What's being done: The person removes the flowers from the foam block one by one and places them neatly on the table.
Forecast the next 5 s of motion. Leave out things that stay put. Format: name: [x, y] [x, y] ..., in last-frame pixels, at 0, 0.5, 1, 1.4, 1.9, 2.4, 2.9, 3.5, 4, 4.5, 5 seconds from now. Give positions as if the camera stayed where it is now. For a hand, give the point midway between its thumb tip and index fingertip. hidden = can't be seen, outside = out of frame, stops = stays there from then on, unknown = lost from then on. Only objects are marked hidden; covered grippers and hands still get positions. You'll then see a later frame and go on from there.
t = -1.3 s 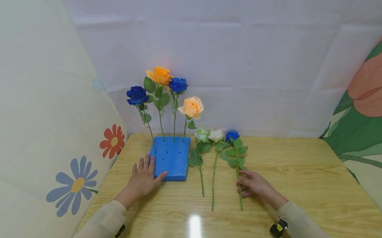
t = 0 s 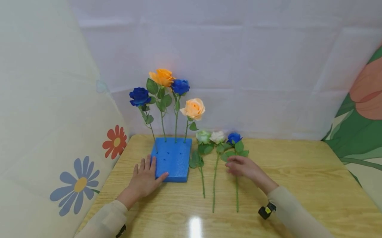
peach rose: [189, 121] [189, 121] [189, 121] [189, 121] [189, 121] [189, 121] [188, 120] [192, 119] [193, 117] [199, 103] [202, 104]
right hand: [215, 161] [203, 153] [195, 144] [188, 139] [182, 133] [176, 129] [173, 130] [175, 129] [176, 126] [179, 119] [185, 122]

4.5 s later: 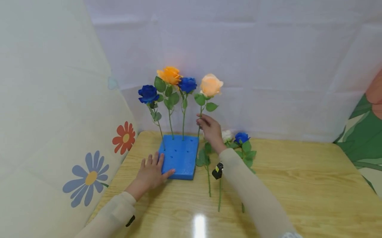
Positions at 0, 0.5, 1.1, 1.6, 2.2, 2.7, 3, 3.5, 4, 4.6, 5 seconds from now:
peach rose: [205, 102] [208, 102] [218, 107] [227, 114] [239, 122] [247, 129] [253, 132] [258, 139] [258, 145] [258, 153] [258, 155]
right hand: [185, 117] [191, 121] [200, 129] [209, 134] [224, 144] [233, 150] [240, 152] [246, 157] [247, 160] [247, 166] [247, 168]

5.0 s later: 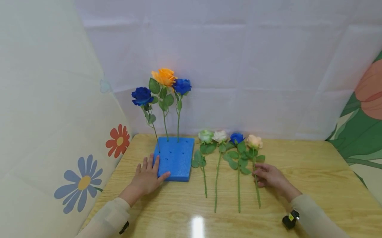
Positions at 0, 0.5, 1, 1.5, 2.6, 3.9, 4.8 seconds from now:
right hand: [242, 168] [243, 167] [235, 160] [219, 152] [186, 140] [154, 135] [143, 133]

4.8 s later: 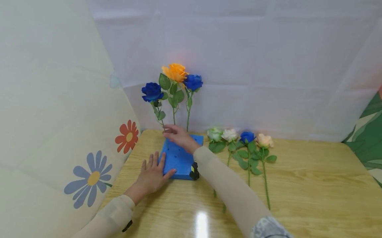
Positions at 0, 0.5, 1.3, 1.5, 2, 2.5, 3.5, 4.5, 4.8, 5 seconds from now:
dark blue rose with thin stem: [158, 110] [158, 111] [170, 105] [175, 105] [185, 106] [197, 111] [232, 118] [270, 126] [277, 131] [282, 134]
right hand: [152, 130] [151, 132] [160, 128] [165, 129] [174, 130] [186, 137] [214, 143] [246, 150] [254, 153] [258, 154]

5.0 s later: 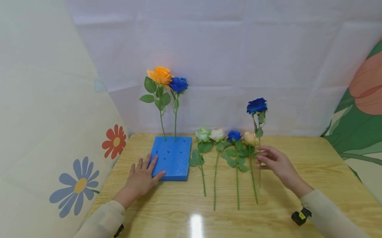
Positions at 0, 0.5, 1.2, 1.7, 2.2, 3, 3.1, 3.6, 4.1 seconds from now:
dark blue rose with thin stem: [259, 129] [264, 134] [266, 142] [269, 147] [271, 153] [268, 150] stops
right hand: [243, 151] [251, 153] [256, 158] [259, 161] [260, 164] [262, 162] [262, 159] [244, 147] [223, 139]

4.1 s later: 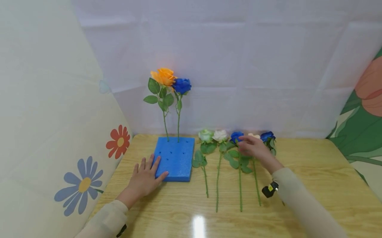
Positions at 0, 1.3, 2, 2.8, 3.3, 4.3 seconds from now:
bright blue rose with long stem: [180, 104] [180, 104] [180, 104] [180, 104] [180, 104] [194, 93]
right hand: [226, 140] [192, 128] [178, 124] [167, 123] [164, 124] [177, 115]

